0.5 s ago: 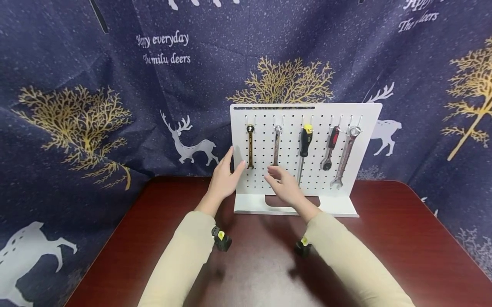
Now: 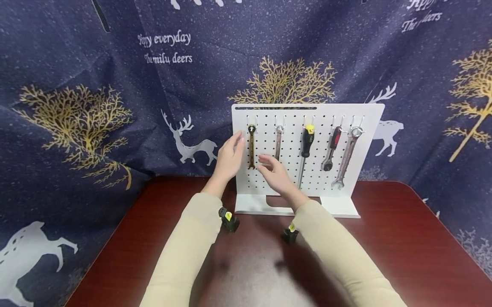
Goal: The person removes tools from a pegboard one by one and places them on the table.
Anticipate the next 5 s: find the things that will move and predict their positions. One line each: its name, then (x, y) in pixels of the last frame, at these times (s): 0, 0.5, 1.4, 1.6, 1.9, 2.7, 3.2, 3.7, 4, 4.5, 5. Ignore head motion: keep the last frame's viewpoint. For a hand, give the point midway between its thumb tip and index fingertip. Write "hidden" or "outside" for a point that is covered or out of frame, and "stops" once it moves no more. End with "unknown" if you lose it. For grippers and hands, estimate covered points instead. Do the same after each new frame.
gold combination wrench: (252, 148) (252, 147) (251, 153) (252, 155) (253, 155) (253, 158) (254, 162) (251, 177) (249, 186) (248, 199) (246, 216)
left hand: (241, 134) (251, 124) (249, 127) (249, 128) (249, 129) (248, 129) (248, 135) (247, 151) (244, 162) (242, 177) (242, 191)
right hand: (257, 161) (252, 156) (246, 172) (248, 175) (250, 178) (251, 179) (252, 185) (250, 199) (250, 207) (249, 220) (247, 234)

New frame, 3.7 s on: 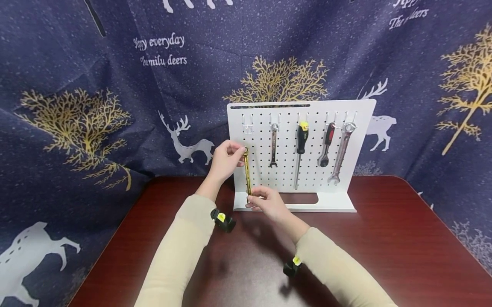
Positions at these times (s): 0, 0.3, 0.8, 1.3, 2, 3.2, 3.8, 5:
gold combination wrench: (248, 174) (246, 184) (245, 196) (244, 213) (244, 223) (243, 236) stops
left hand: (242, 149) (241, 160) (239, 175) (239, 188) (239, 199) (240, 215) (240, 215) (238, 208)
right hand: (247, 196) (247, 204) (247, 217) (245, 231) (245, 235) (245, 220) (246, 220) (247, 216)

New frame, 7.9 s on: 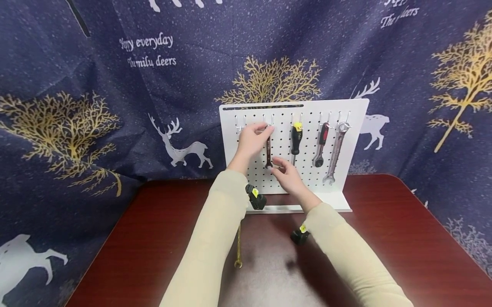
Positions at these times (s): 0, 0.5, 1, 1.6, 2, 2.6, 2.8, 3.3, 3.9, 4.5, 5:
small silver combination wrench: (268, 148) (270, 152) (270, 155) (272, 157) (273, 157) (272, 157) (272, 160) (269, 170) (265, 183) (259, 197) (256, 210)
left hand: (269, 124) (269, 126) (271, 128) (272, 129) (272, 129) (270, 131) (269, 134) (267, 143) (265, 159) (256, 175) (252, 187)
right hand: (271, 163) (270, 167) (269, 176) (270, 179) (271, 179) (272, 181) (271, 183) (268, 192) (264, 207) (258, 222) (255, 233)

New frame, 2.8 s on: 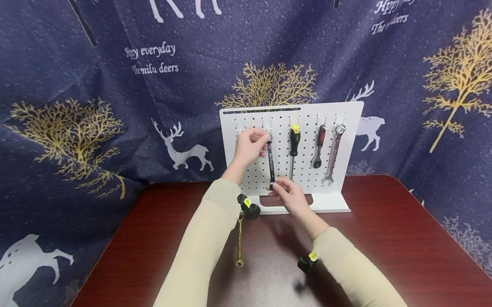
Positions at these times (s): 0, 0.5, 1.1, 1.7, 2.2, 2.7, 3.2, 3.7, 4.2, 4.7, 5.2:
small silver combination wrench: (271, 161) (267, 171) (263, 184) (256, 198) (252, 210) (249, 221) (247, 227) (245, 232) (245, 235) stops
left hand: (267, 136) (266, 145) (264, 161) (256, 176) (252, 188) (250, 200) (249, 205) (245, 210) (242, 217) stops
right hand: (271, 184) (268, 192) (263, 207) (258, 222) (255, 233) (257, 213) (255, 208) (253, 212) (252, 216) stops

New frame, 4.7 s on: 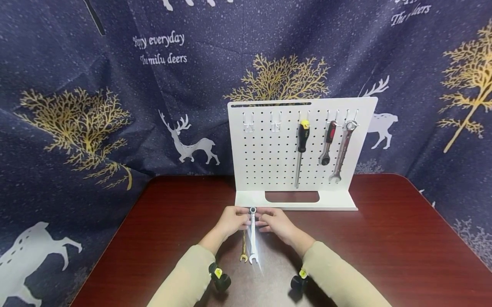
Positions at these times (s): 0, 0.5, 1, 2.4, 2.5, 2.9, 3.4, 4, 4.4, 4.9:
small silver combination wrench: (253, 235) (252, 234) (254, 236) (269, 248) stops
left hand: (247, 215) (249, 216) (250, 217) (257, 200) (259, 198) (269, 187) (279, 165) (297, 140) (306, 127) (308, 122)
right hand: (258, 215) (256, 214) (256, 215) (275, 203) (278, 202) (287, 197) (297, 189) (303, 182) (301, 177) (298, 179)

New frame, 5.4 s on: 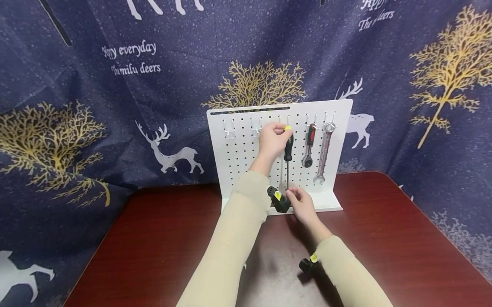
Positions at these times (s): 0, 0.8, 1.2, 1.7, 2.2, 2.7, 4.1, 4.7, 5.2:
black and yellow screwdriver: (288, 159) (290, 162) (291, 162) (293, 161) (289, 162) (278, 171) (259, 208) (255, 221) (251, 232)
left hand: (289, 129) (290, 129) (291, 130) (293, 127) (289, 129) (276, 136) (256, 175) (252, 189) (245, 202)
right hand: (286, 191) (290, 200) (290, 200) (292, 198) (289, 199) (280, 207) (263, 187) (259, 196) (254, 207)

